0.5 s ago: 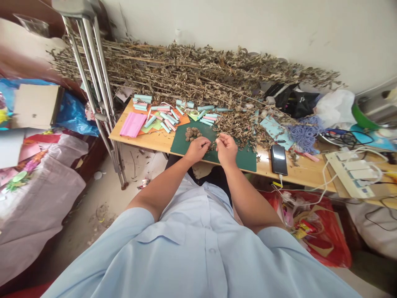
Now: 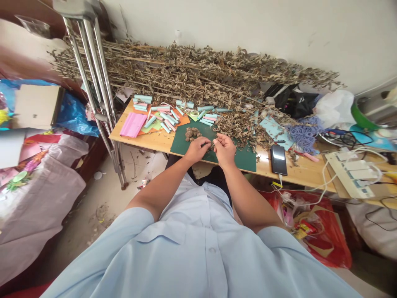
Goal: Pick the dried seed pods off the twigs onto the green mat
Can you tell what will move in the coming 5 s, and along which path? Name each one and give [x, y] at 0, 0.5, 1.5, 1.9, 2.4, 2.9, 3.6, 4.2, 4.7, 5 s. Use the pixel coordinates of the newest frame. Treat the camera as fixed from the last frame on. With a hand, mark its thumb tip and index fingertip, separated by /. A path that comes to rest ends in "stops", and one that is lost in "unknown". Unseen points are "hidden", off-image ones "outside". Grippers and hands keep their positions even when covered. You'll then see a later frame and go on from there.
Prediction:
dried leafy twig: [212, 145] [212, 145] [213, 146] [215, 143] [212, 156] hidden hidden hidden hidden hidden
dried leafy twig: hidden hidden hidden hidden hidden hidden [231, 146] [230, 147] [214, 144] [211, 145]
left hand: [210, 144]/[211, 145] [209, 145]/[211, 147] [210, 144]/[212, 146] [209, 142]/[210, 145] [203, 138]/[207, 137] [204, 138]/[207, 137] [206, 138]/[209, 137] [207, 140]/[210, 137] [212, 144]/[213, 137] [209, 143]/[211, 141]
right hand: [215, 140]/[217, 135] [215, 140]/[218, 136] [215, 140]/[216, 138] [221, 140]/[222, 138] [213, 159]/[211, 157] [204, 156]/[206, 146] [237, 148]/[237, 144] [240, 145]/[242, 140] [218, 146]/[219, 142] [212, 145]/[214, 140]

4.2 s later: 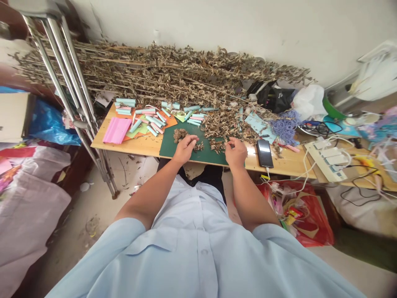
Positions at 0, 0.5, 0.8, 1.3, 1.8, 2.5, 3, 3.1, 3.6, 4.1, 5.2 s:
dried leafy twig: [219, 146] [202, 144] [199, 146] stops
right hand: [228, 144]/[229, 138] [206, 146]/[207, 143] [201, 145]/[203, 141] [201, 143]/[203, 139] [204, 141]/[206, 138] [201, 143]/[204, 137] [203, 143]/[206, 137] [205, 142]/[208, 136] [205, 145]/[205, 143] [201, 144]/[201, 145] [199, 143]/[200, 142]

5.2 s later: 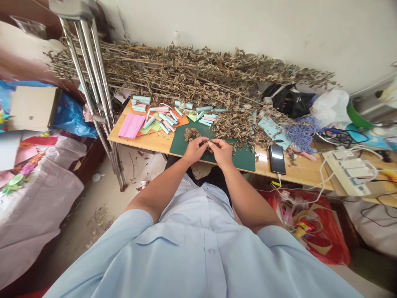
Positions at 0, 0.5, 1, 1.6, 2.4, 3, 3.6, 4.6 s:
right hand: [210, 142]/[210, 142] [211, 142]/[211, 144] [215, 143]/[215, 145] [215, 140]/[215, 142] [212, 142]/[212, 143] [212, 144]/[213, 137] [216, 140]/[218, 134] [211, 143]/[211, 145]

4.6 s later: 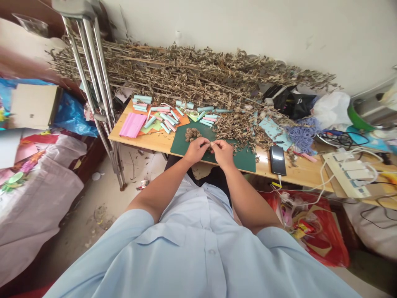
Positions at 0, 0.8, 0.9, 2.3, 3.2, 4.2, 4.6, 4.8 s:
dried leafy twig: [211, 147] [213, 147] [212, 146] [214, 146] [218, 154] hidden hidden hidden
right hand: [212, 143]/[212, 145] [217, 140]/[215, 141] [216, 141]/[214, 141] [218, 140]/[216, 141] [219, 151]/[217, 151] [233, 147]/[231, 147] [240, 143]/[239, 140] [241, 142]/[242, 138]

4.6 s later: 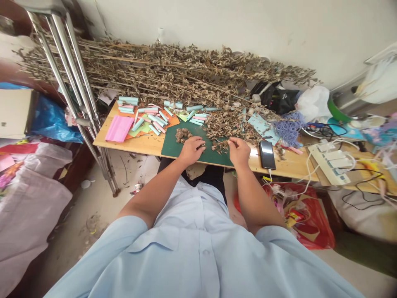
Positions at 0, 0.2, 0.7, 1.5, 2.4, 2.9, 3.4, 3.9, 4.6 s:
dried leafy twig: [221, 146] [221, 145] [220, 144] [227, 142] [204, 146] stops
right hand: [230, 141]/[230, 138] [231, 140]/[233, 136] [228, 136]/[228, 133] [232, 133]/[233, 131] [206, 143]/[206, 138] [203, 144]/[204, 141] [204, 144]/[205, 140] [207, 143]/[208, 139] [203, 145]/[204, 140]

